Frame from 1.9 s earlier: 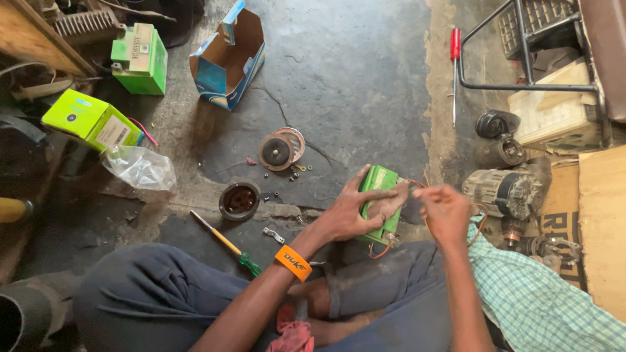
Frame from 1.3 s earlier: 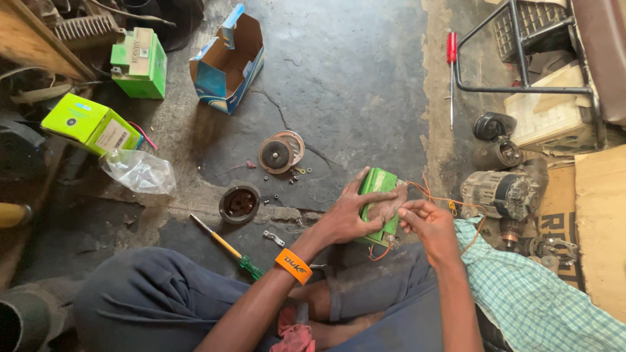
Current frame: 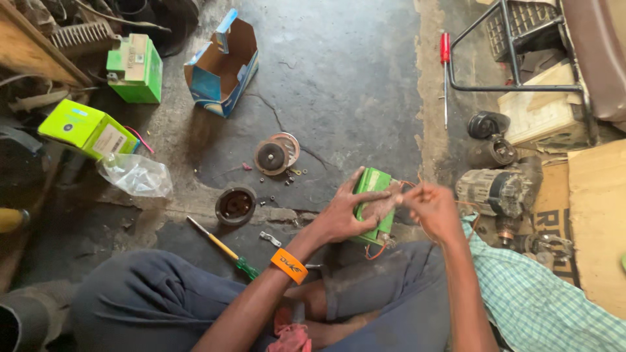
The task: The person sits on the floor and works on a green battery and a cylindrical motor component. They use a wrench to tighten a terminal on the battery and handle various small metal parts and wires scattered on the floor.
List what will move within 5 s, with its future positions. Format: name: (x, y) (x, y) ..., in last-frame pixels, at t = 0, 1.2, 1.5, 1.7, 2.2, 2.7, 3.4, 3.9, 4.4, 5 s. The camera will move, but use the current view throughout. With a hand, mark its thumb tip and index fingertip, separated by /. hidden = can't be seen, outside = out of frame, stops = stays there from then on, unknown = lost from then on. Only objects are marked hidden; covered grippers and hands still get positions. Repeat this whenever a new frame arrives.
small flat metal contact strip: (394, 199) (402, 189) (395, 198) (392, 197) (394, 201) (396, 196) (396, 185) (333, 195) (282, 203) (282, 203)
left hand: (373, 222)/(386, 193) (373, 219)/(385, 187) (374, 216)/(387, 186) (372, 216)/(386, 185) (374, 217)/(387, 186) (373, 218)/(386, 187) (375, 218)/(384, 187) (384, 215)/(388, 184) (383, 210)/(387, 181) (382, 266)/(383, 243)
right hand: (398, 200)/(403, 200) (408, 187)/(412, 189) (398, 200)/(398, 198) (398, 200)/(397, 200) (397, 202)/(400, 203) (405, 198)/(407, 200) (394, 185)/(400, 185) (302, 183)/(297, 184) (330, 162)/(330, 149) (437, 269)/(448, 254)

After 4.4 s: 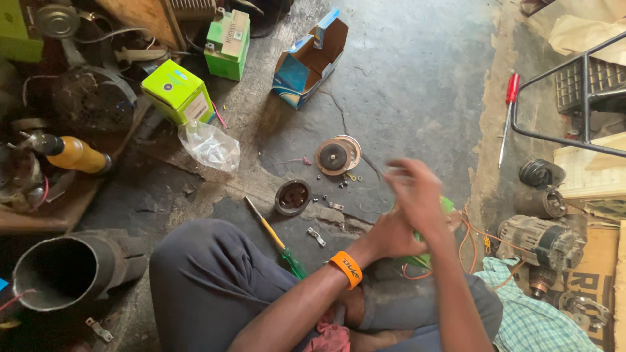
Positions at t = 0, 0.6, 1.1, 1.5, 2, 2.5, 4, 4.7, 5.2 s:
round dark metal housing: (292, 198) (292, 198) (292, 198) (292, 198) hidden hidden (388, 250) (390, 260) (399, 274)
small metal washer: hidden hidden hidden hidden hidden hidden (413, 271) (394, 245) (395, 255)
left hand: (432, 244)/(443, 216) (427, 300)/(434, 277) (381, 327)/(421, 308) (388, 337)/(385, 325) (316, 185)/(302, 171) (290, 201)/(295, 178) (367, 219)/(396, 219) (379, 227)/(404, 223) (375, 228)/(414, 248)
right hand: (393, 183)/(396, 170) (464, 317)/(476, 305) (479, 327)/(490, 321) (456, 345)/(455, 336) (348, 246)/(348, 244) (332, 226)/(334, 222) (416, 279)/(414, 266) (395, 254)/(398, 238) (465, 310)/(474, 295)

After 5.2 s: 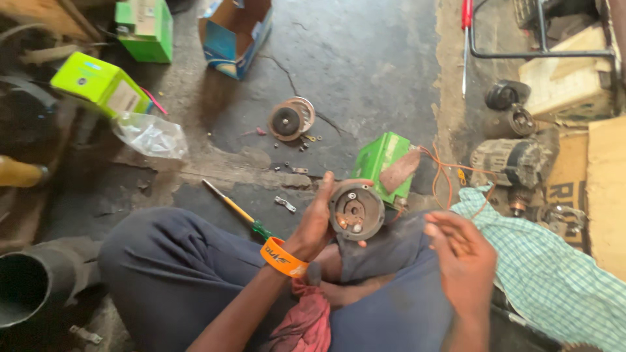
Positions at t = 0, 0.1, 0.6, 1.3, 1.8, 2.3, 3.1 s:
round dark metal housing: (356, 211) (363, 216) (366, 214) (364, 210) (367, 208) (368, 212) (303, 174)
small metal washer: (352, 196) (357, 199) (366, 200) (363, 196) (367, 195) (368, 199) (296, 162)
left hand: (327, 173)/(371, 185) (331, 176)/(376, 189) (340, 173)/(378, 193) (344, 172)/(375, 189) (348, 172)/(378, 190) (350, 177)/(380, 193) (266, 151)/(304, 147)
right hand: (428, 232)/(435, 216) (450, 260)/(467, 241) (490, 336)/(490, 323) outside outside outside (569, 343)/(598, 327)

